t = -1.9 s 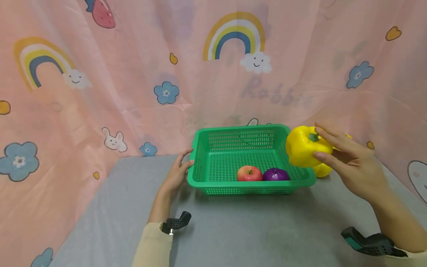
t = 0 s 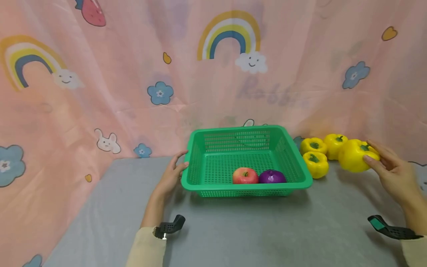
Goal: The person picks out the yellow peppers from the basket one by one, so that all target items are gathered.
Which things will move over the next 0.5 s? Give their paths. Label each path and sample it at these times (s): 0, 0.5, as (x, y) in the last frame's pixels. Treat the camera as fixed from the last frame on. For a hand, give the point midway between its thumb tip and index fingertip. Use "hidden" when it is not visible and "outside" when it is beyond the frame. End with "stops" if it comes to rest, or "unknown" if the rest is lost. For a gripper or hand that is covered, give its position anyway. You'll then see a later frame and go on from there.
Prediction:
yellow bell pepper: (357, 156) (351, 165)
right hand: (370, 149) (360, 157)

